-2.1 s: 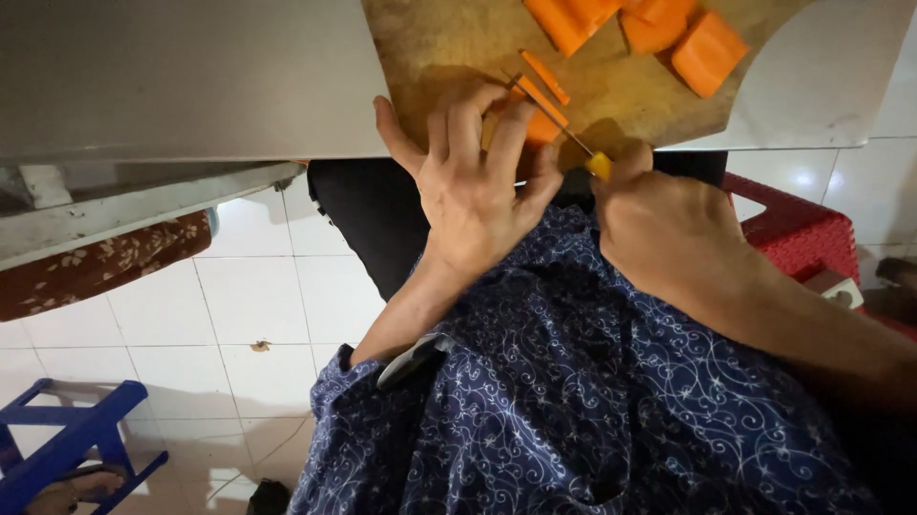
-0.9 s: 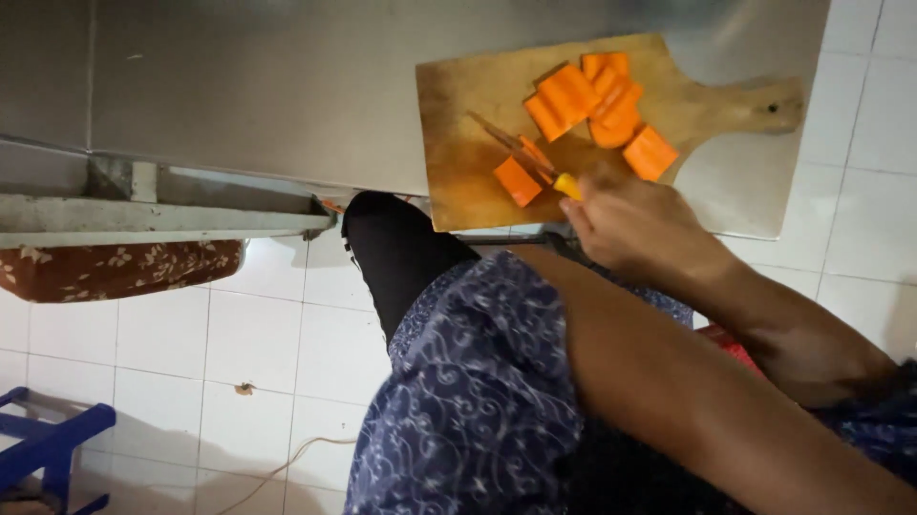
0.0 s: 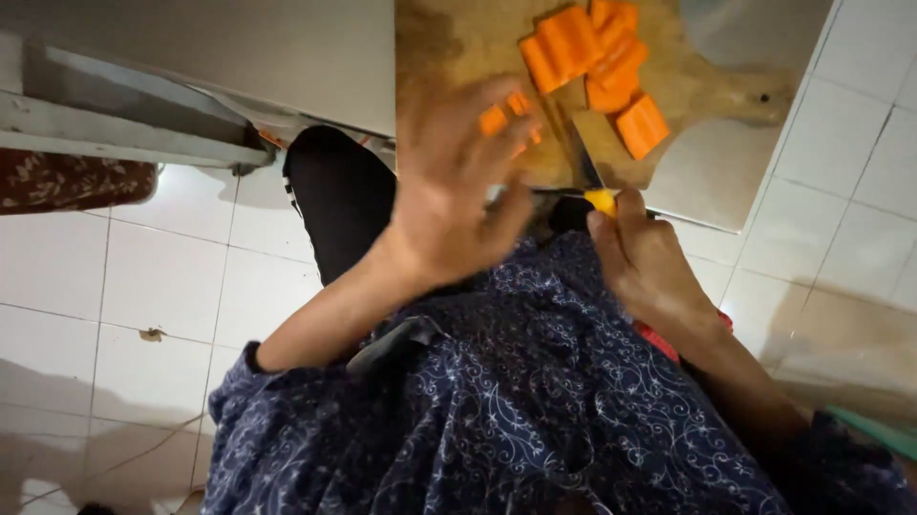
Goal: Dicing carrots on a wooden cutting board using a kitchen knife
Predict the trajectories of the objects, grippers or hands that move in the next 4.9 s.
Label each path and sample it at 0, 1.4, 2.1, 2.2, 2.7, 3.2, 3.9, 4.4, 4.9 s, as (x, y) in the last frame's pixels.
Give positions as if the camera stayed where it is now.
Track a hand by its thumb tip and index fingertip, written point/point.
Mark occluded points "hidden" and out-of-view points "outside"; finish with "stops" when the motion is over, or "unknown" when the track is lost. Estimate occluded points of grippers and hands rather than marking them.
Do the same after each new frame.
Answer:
yellow-handled kitchen knife: (589, 175) (544, 167) (535, 146) (538, 149) (540, 173) (540, 153) (535, 169) (555, 152) (539, 172)
carrot slab cut into strips: (496, 120) (503, 135) (504, 132) (503, 133) (502, 139) stops
left hand: (528, 171)/(543, 124) (506, 152)/(497, 141) (512, 151)/(499, 140) (512, 148)/(498, 137) (509, 149)/(492, 135) (511, 152)/(487, 136) (511, 153)/(486, 131) (506, 152)/(500, 138) (510, 155)/(484, 135)
right hand: (594, 217)/(605, 211) (552, 213)/(570, 193) (537, 188)/(537, 146) (539, 187)/(549, 148) (541, 213)/(582, 208) (542, 195)/(558, 155) (539, 213)/(569, 207) (556, 192)/(578, 184) (544, 211)/(576, 201)

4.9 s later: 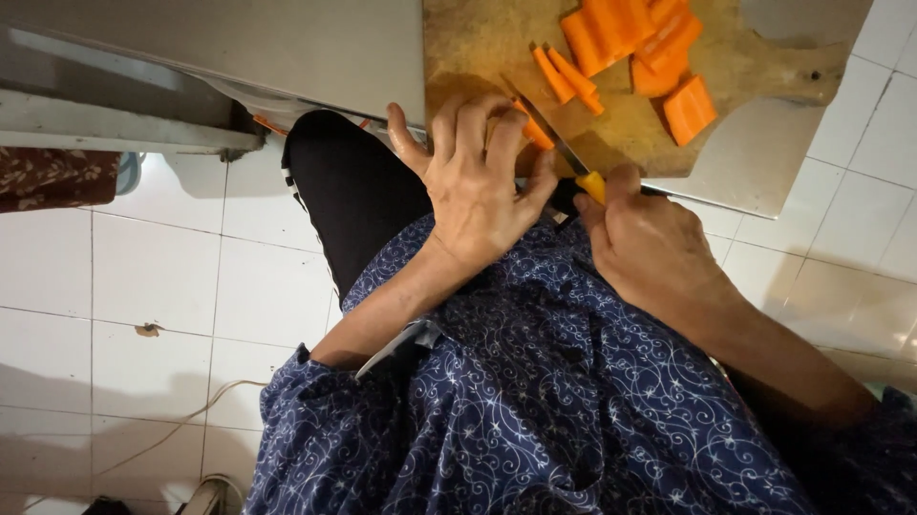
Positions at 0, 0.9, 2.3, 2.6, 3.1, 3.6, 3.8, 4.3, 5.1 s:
yellow-handled kitchen knife: (572, 160) (564, 138) (593, 124) (589, 120) (586, 122) (590, 159) (581, 166) (637, 170) (651, 156)
carrot slab cut into strips: (532, 129) (535, 131) hidden hidden (528, 105) (529, 116) (524, 109) (540, 118) (575, 105)
left hand: (547, 144)/(519, 123) (543, 138)/(523, 117) (559, 136)/(555, 86) (553, 133)/(553, 84) (553, 133)/(549, 87) (536, 156)/(528, 105) (531, 159)/(543, 103) (536, 143)/(542, 101) (561, 135)/(574, 54)
right hand: (578, 203)/(611, 190) (563, 178)/(560, 113) (599, 164)/(622, 169) (592, 157)/(616, 162) (590, 158)/(600, 163) (597, 193)/(626, 186) (602, 194)/(630, 192) (665, 202)/(680, 211) (664, 194)/(687, 206)

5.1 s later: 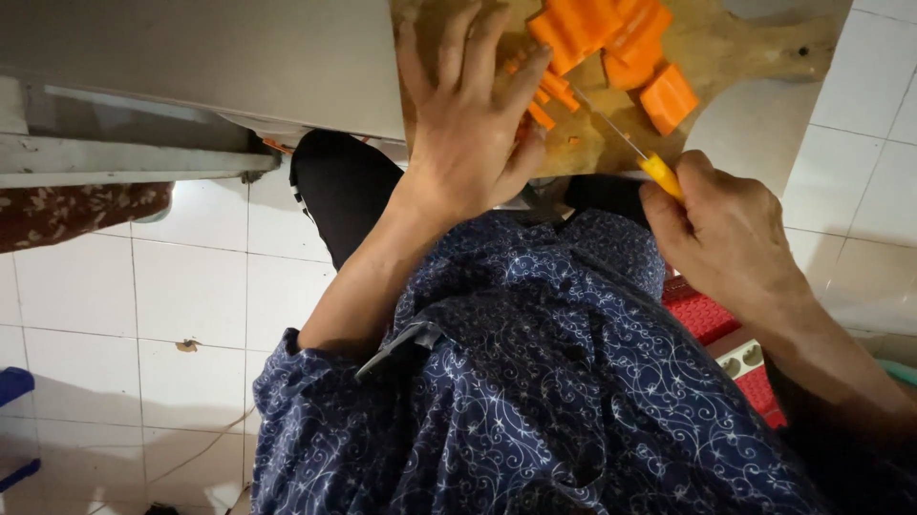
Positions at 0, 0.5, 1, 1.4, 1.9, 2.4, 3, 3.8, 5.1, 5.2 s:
yellow-handled kitchen knife: (636, 149) (638, 150) (607, 159) (590, 162) (590, 168) (592, 146) (605, 136) (588, 148) (647, 133) (648, 133)
carrot slab cut into strips: (532, 110) (520, 123) (513, 114) (513, 114) (513, 114) (513, 114) (513, 114) (502, 125) (527, 117) (527, 117)
pair of carrot sticks: hidden (522, 110) (515, 93) (518, 87) (518, 95) (517, 96) (504, 58) stops
left hand: (538, 137)/(541, 57) (506, 131)/(495, 114) (485, 107)/(491, 96) (489, 91)/(501, 70) (496, 121)/(488, 122) (497, 103)/(507, 86) (465, 160)/(499, 83) (487, 154)/(481, 130) (566, 153)/(554, 170) (565, 155)/(553, 174)
right hand: (652, 186)/(678, 196) (650, 188)/(674, 198) (626, 199)/(645, 180) (618, 203)/(639, 204) (620, 209)/(644, 212) (614, 187)/(632, 166) (622, 179)/(636, 161) (615, 186)/(640, 186) (662, 175)/(684, 178) (662, 176)/(686, 180)

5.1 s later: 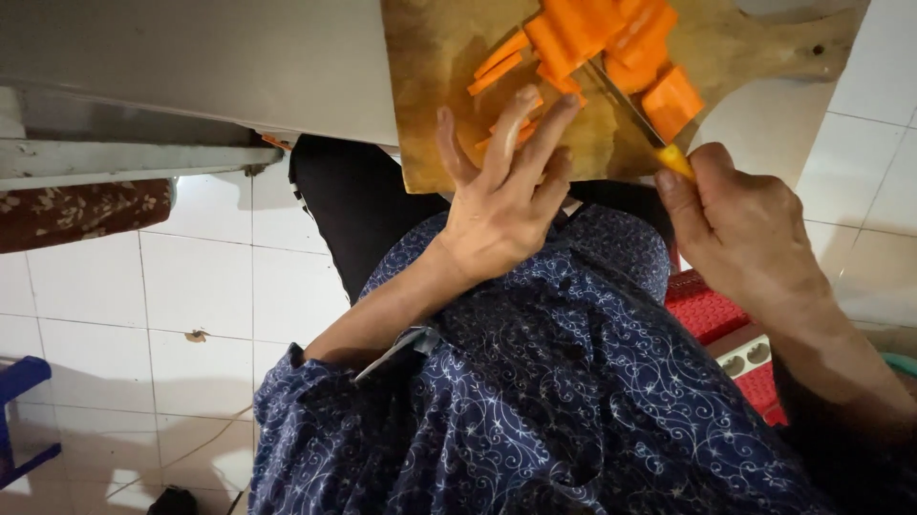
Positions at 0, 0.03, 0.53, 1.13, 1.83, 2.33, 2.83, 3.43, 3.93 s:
yellow-handled kitchen knife: (652, 137) (652, 137) (677, 136) (608, 151) (590, 152) (593, 153) (594, 158) (593, 159) (590, 165)
left hand: (567, 161)/(554, 178) (565, 163)/(552, 182) (725, 6)/(689, 26) (511, 98)/(494, 90) (520, 152)/(484, 100) (492, 137)/(485, 151) (506, 164)/(490, 147) (516, 145)/(511, 149) (519, 144)/(516, 149)
right hand: (666, 182)/(689, 184) (666, 182)/(691, 186) (692, 188)/(724, 195) (631, 198)/(647, 172) (605, 196)/(625, 174) (610, 197)/(624, 169) (614, 201)/(616, 149) (609, 203)/(619, 169) (601, 210)/(617, 192)

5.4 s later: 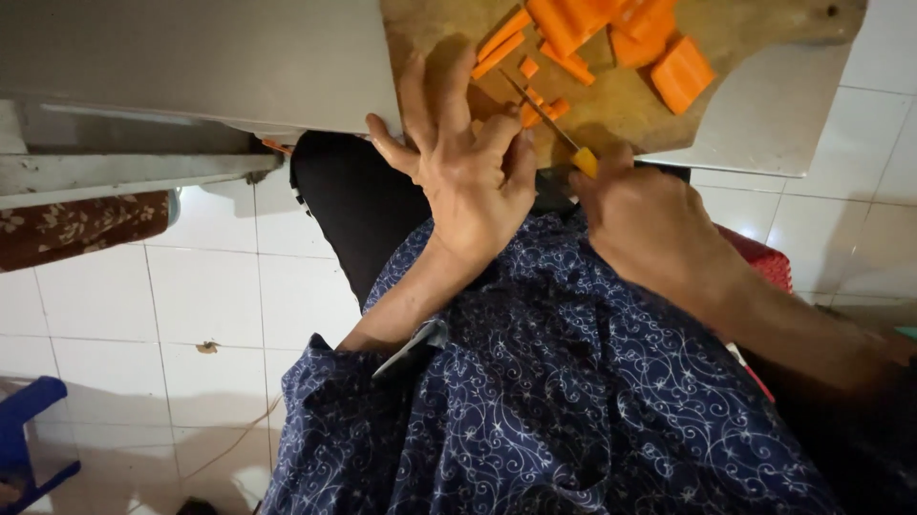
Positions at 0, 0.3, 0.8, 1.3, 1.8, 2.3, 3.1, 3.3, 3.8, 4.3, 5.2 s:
yellow-handled kitchen knife: (565, 139) (573, 150) (562, 140) (570, 148) (569, 155) (566, 165) (544, 149) (571, 129) (618, 121) (578, 133) (571, 132)
carrot slab cut into strips: (530, 113) (527, 113) (521, 121) (515, 122) (517, 127) (516, 130) (511, 121) hidden hidden hidden hidden
pair of carrot sticks: (500, 46) (500, 46) (500, 46) (500, 46) (500, 46) (500, 46) (500, 46) (500, 46) (501, 34) (484, 82) (503, 108)
left hand: (520, 137)/(518, 141) (525, 139)/(518, 143) (519, 137)/(510, 140) (514, 149)/(495, 127) (510, 142)/(504, 148) (511, 146)/(504, 148) (510, 138)/(505, 147) (517, 104)/(507, 138) (487, 53)/(479, 59) (457, 107)/(456, 112) (494, 128)/(484, 134)
right hand: (573, 186)/(601, 173) (579, 198)/(613, 191) (571, 180)/(575, 150) (582, 192)/(601, 164) (579, 201)/(615, 201) (577, 206)/(607, 220) (555, 191)/(581, 173) (580, 166)/(567, 141) (629, 170)/(647, 168) (598, 175)/(599, 151) (588, 177)/(607, 163)

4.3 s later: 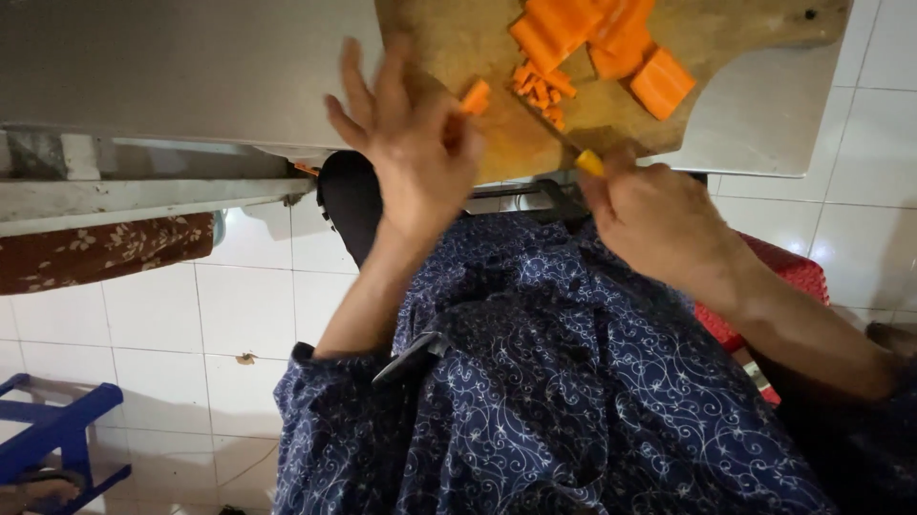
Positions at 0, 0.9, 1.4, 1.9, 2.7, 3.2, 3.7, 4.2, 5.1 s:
yellow-handled kitchen knife: (567, 143) (562, 143) (569, 145) (548, 151) (558, 150) (564, 148) (539, 141) (546, 161) (528, 152)
pair of carrot sticks: (473, 100) (492, 122) (497, 118) (495, 121) (499, 123) (500, 121) (495, 123) (485, 132) (481, 134)
left hand: (455, 124)/(452, 129) (488, 142)/(477, 147) (489, 136)/(483, 146) (486, 143)/(482, 146) (484, 144)/(485, 144) (492, 141)/(484, 147) (491, 136)/(480, 149) (477, 151)/(468, 150) (478, 150)/(475, 164)
right hand: (586, 181)/(590, 160) (578, 184)/(599, 171) (582, 185)/(601, 161) (559, 192)/(580, 167) (569, 191)/(599, 183) (574, 190)/(598, 168) (547, 178)/(561, 153) (551, 201)/(591, 192) (540, 191)/(580, 177)

